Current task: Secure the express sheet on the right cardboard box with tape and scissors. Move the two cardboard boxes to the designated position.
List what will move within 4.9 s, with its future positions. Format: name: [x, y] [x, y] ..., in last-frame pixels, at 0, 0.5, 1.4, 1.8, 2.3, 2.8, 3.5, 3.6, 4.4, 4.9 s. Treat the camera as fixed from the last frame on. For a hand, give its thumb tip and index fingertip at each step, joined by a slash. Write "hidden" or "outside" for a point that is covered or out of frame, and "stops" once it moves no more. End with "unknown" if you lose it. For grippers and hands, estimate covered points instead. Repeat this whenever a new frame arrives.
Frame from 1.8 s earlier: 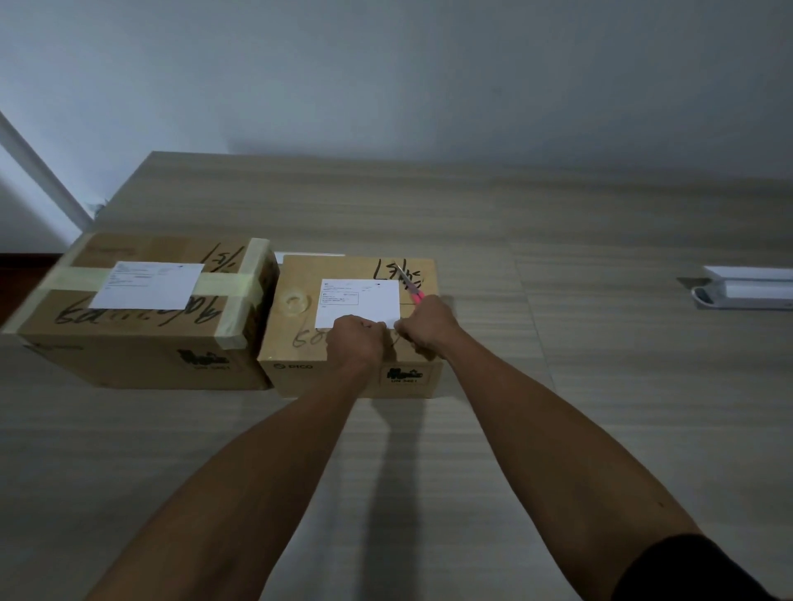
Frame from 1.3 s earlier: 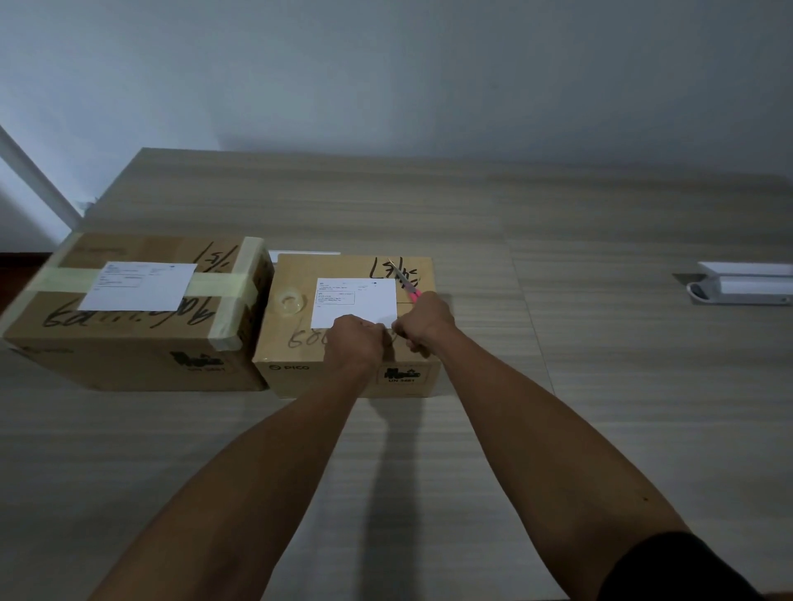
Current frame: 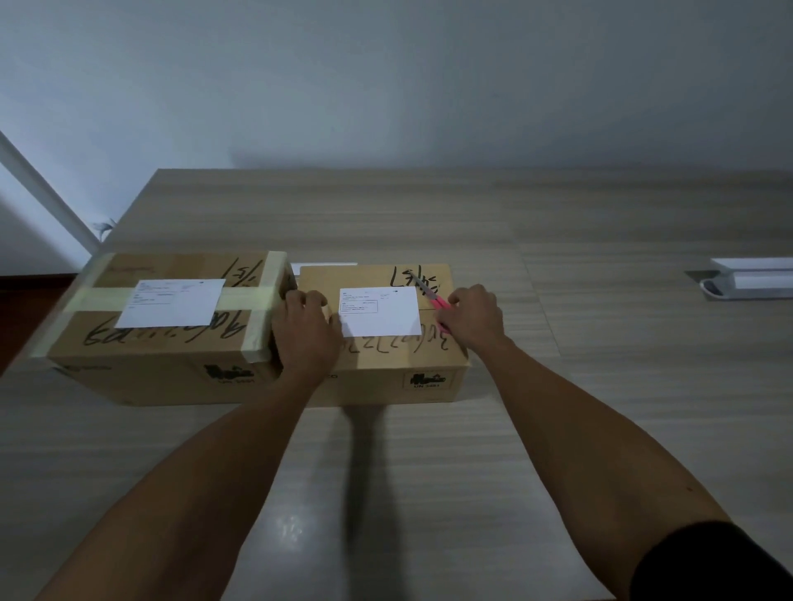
plain cardboard box with white label: [375, 331] [375, 331] [375, 331] [375, 331] [375, 331] [375, 331] [378, 335] [379, 334] [392, 311] [361, 231]
pink-handled scissors: [437, 300] [445, 317] [517, 449] [528, 477] [537, 484] [534, 514] stops
small roll of clear tape: [317, 311] [316, 313] [436, 415] [461, 454] [483, 472] stops
left hand: [334, 315]/[321, 305] [306, 321]/[306, 312] [436, 431]/[432, 415] [461, 467]/[456, 453] [478, 489]/[478, 473] [435, 436]/[424, 411] [310, 359]/[278, 352] [310, 354]/[292, 353] [307, 330]/[301, 326] [227, 262]/[231, 267]
right hand: [434, 312]/[447, 310] [444, 320]/[459, 331] [502, 452]/[517, 466] [514, 481]/[529, 494] [533, 492]/[544, 512] [506, 423]/[517, 422] [438, 348]/[469, 340] [440, 348]/[467, 344] [474, 325]/[478, 325] [478, 233]/[476, 241]

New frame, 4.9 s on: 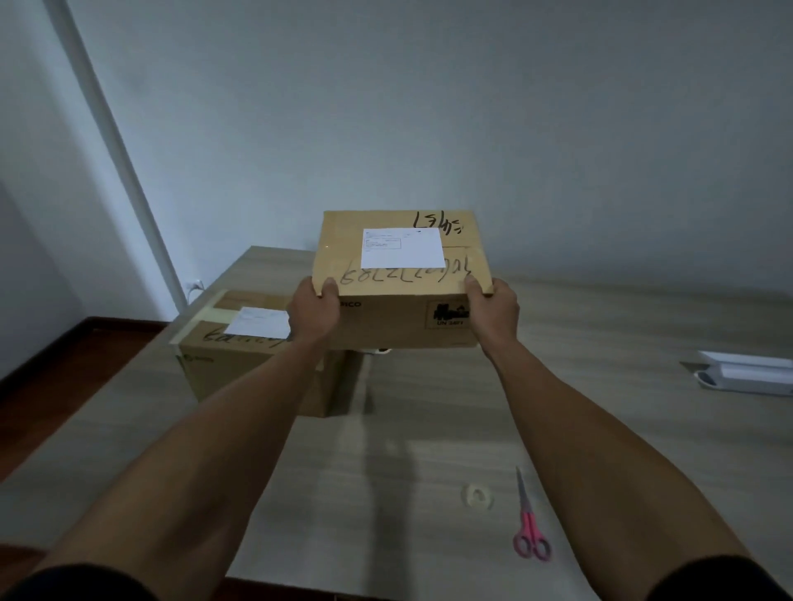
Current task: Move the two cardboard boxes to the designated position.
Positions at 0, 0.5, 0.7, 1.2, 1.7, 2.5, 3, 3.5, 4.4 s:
plain cardboard box with white label: [401, 279] [231, 291] [82, 325] outside hidden hidden hidden hidden hidden
left hand: [326, 278]/[324, 285] [121, 306]/[123, 314] outside unknown
right hand: [472, 277]/[473, 285] [310, 270]/[317, 279] [183, 293]/[197, 300] outside unknown

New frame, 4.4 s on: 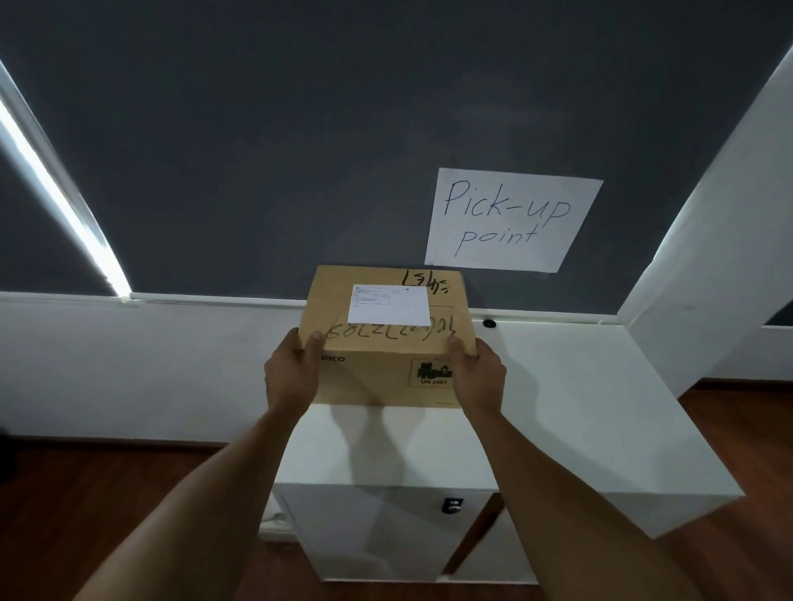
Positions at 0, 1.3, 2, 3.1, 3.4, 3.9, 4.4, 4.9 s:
left hand: [315, 331]/[316, 338] [638, 406]/[600, 365] outside unknown
right hand: [457, 334]/[458, 343] [772, 442]/[772, 441] unknown

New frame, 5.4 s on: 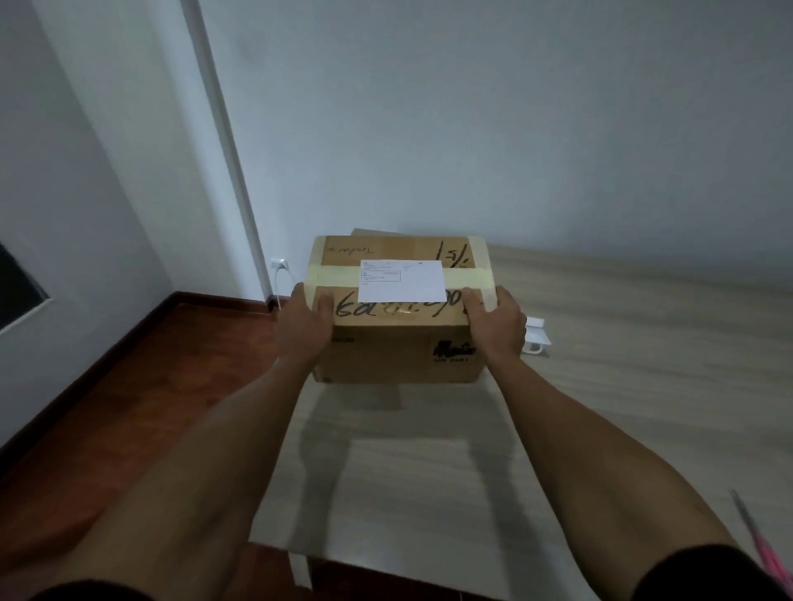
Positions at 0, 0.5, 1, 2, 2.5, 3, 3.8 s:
cardboard box with masking tape: [399, 309] [265, 368] outside hidden hidden hidden hidden
left hand: [326, 289]/[315, 293] [145, 385]/[132, 387] outside unknown
right hand: [471, 288]/[479, 299] [338, 329]/[352, 332] outside unknown

